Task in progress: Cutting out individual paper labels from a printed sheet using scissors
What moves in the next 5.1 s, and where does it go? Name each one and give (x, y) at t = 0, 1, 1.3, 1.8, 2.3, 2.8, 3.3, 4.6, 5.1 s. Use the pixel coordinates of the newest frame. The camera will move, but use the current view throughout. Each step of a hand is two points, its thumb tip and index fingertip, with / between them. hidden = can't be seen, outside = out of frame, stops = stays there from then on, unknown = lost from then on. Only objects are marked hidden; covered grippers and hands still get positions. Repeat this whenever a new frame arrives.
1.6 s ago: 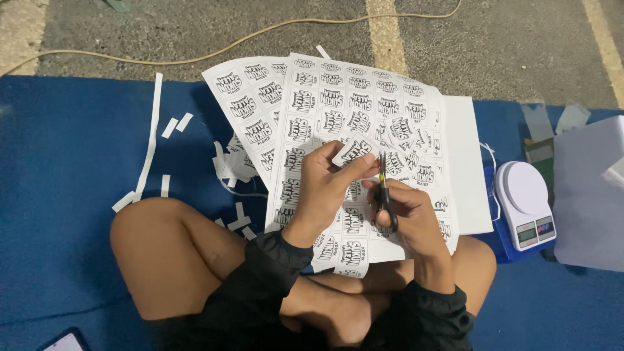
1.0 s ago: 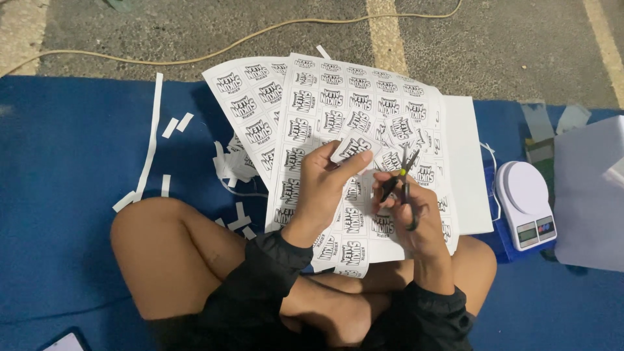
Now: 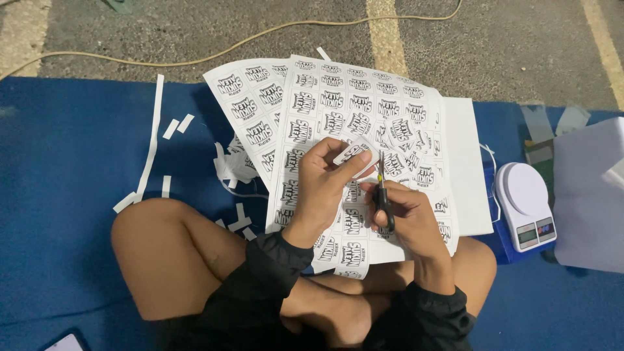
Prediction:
black and green scissors: (381, 187) (400, 177) (395, 180) (386, 187) (384, 188) (384, 189) (409, 174) (441, 171) (436, 170)
cut-out printed paper label: (356, 155) (355, 150) (359, 147) (355, 150) (360, 154) (361, 154) (353, 149) (397, 160) (397, 160)
left hand: (367, 153)/(356, 155) (368, 154)/(359, 153) (367, 154)/(358, 154) (369, 156)/(357, 152) (372, 160)/(363, 154) (373, 162)/(362, 155) (372, 156)/(361, 150) (368, 172)/(343, 150) (352, 158)/(344, 144)
right hand: (369, 217)/(364, 201) (396, 197)/(379, 176) (390, 205)/(375, 182) (382, 215)/(370, 197) (379, 218)/(376, 216) (376, 218)/(371, 209) (400, 196)/(385, 180) (451, 180)/(423, 169) (447, 181)/(420, 169)

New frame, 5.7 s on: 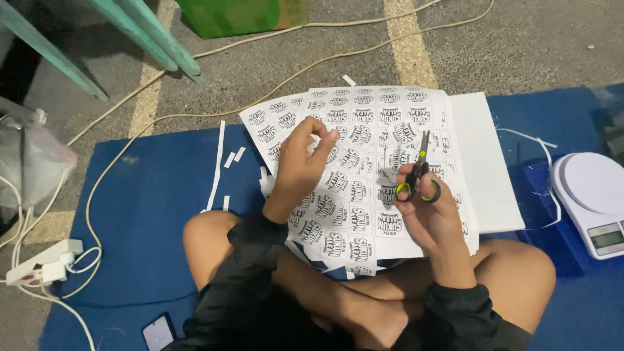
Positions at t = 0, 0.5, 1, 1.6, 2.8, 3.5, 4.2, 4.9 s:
black and green scissors: (420, 166) (386, 180) (365, 183) (375, 181) (368, 186) (369, 185) (367, 185) (374, 185)
cut-out printed paper label: (321, 147) (351, 148) (336, 154) (348, 170) (336, 160) stops
left hand: (336, 133)/(324, 143) (360, 153)/(352, 142) (342, 157)/(341, 155) (354, 163)/(353, 150) (347, 160)/(340, 148) (349, 164)/(344, 151) (349, 163)/(344, 151) (345, 156)/(341, 150)
right hand: (425, 177)/(404, 170) (376, 204)/(373, 187) (361, 208)/(355, 190) (369, 204)/(368, 206) (366, 210)/(365, 211) (366, 208)/(372, 212) (362, 207)/(367, 208) (364, 211)/(364, 191)

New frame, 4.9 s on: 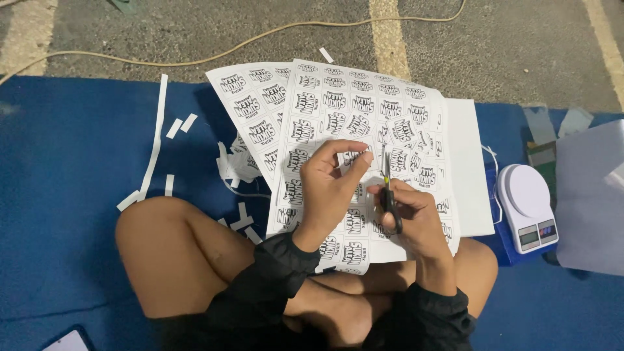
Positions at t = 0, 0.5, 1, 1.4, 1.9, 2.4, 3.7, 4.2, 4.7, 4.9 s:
black and green scissors: (387, 189) (389, 191) (388, 191) (402, 184) (389, 189) (391, 193) (388, 191) (395, 187) (391, 188) (389, 189)
cut-out printed paper label: (359, 163) (366, 168) (367, 167) (365, 168) (366, 170) (370, 175) (359, 165) (357, 160) (356, 157) (357, 152)
left hand: (368, 155)/(363, 148) (377, 167)/(372, 155) (377, 167)/(372, 156) (375, 161)/(369, 155) (375, 162)/(362, 151) (382, 164)/(368, 163) (377, 162)/(369, 159) (369, 164)/(363, 160) (372, 156)/(367, 154) (374, 159)/(366, 158)
right hand: (377, 218)/(371, 193) (386, 219)/(381, 217) (381, 215)/(372, 199) (397, 209)/(382, 192) (385, 217)/(379, 215) (384, 217)/(380, 214) (381, 220)/(373, 199) (393, 215)/(377, 192) (391, 216)/(374, 196) (388, 217)/(374, 197)

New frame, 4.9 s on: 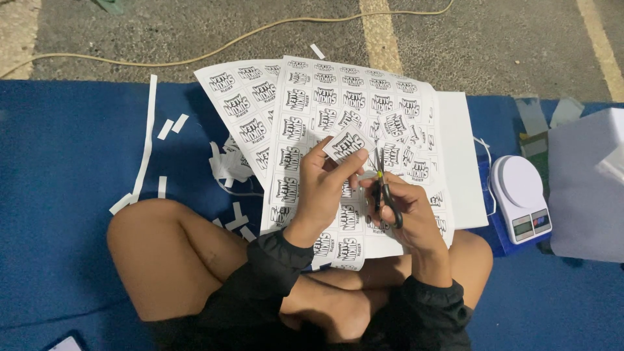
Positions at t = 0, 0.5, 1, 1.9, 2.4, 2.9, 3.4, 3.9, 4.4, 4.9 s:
black and green scissors: (381, 183) (380, 184) (395, 178) (381, 185) stops
cut-out printed paper label: (347, 147) (351, 148) (347, 146) (357, 148) (357, 149) (357, 149) (354, 150) (357, 155) stops
left hand: (364, 154)/(356, 154) (370, 154)/(363, 157) (366, 156)/(356, 157) (369, 157)/(360, 152) (371, 159)/(361, 155) (372, 158)/(363, 153) (364, 158)/(358, 160) (367, 158)/(361, 171) (365, 159)/(361, 171) (364, 161)/(357, 176)
right hand: (380, 212)/(366, 193) (373, 212)/(362, 194) (393, 197)/(373, 178) (379, 214)/(369, 208) (378, 214)/(365, 198) (374, 215)/(365, 194) stops

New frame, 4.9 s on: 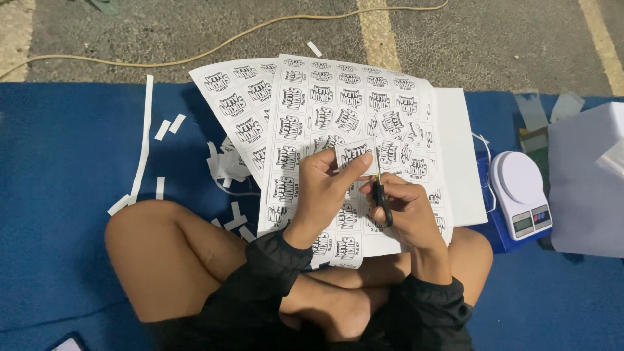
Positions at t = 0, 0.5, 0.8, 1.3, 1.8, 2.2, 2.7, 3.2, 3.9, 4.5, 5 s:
black and green scissors: (379, 186) (380, 187) (381, 185) (383, 186) (382, 180) (379, 185) (380, 185) (392, 180) (383, 180) stops
left hand: (360, 160)/(354, 174) (369, 160)/(357, 181) (379, 156)/(361, 179) (376, 161)/(358, 184) (362, 160)/(356, 171) (361, 159)/(361, 155) (366, 160)/(357, 159) (365, 159)/(358, 157) (359, 154)/(356, 153) (358, 154)/(345, 150) (360, 159)/(355, 152)
right hand: (368, 214)/(364, 192) (370, 214)/(364, 191) (372, 213)/(364, 190) (374, 212)/(367, 191) (372, 209)/(365, 189) (376, 217)/(365, 194) (377, 215)/(365, 193) (394, 207)/(373, 188) (388, 209)/(365, 190) (379, 210)/(367, 201) (375, 209)/(371, 210)

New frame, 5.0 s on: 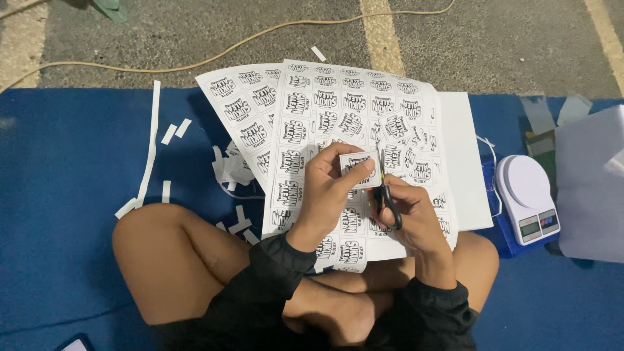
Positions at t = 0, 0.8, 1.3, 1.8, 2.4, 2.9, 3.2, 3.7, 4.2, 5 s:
black and green scissors: (383, 186) (387, 182) (401, 171) (396, 169) (396, 169) (395, 170) (395, 173) (378, 183) (378, 183) (384, 181)
cut-out printed paper label: (360, 169) (360, 170) (344, 152) (330, 146) (335, 135) (331, 134) (332, 136) (348, 147) stops
left hand: (364, 164)/(358, 156) (368, 166)/(359, 158) (342, 143)/(335, 145) (328, 138)/(318, 140) (332, 140)/(322, 139) (333, 141)/(322, 143) (339, 144)/(325, 145) (364, 152)/(352, 145) (368, 155)/(358, 147) (361, 156)/(351, 149)
right hand: (378, 213)/(375, 214) (375, 208)/(370, 195) (405, 193)/(380, 178) (400, 188)/(377, 173) (398, 188)/(375, 174) (397, 189)/(375, 174) (395, 192)/(374, 177) (371, 211)/(362, 194) (366, 211)/(363, 195) (380, 209)/(365, 191)

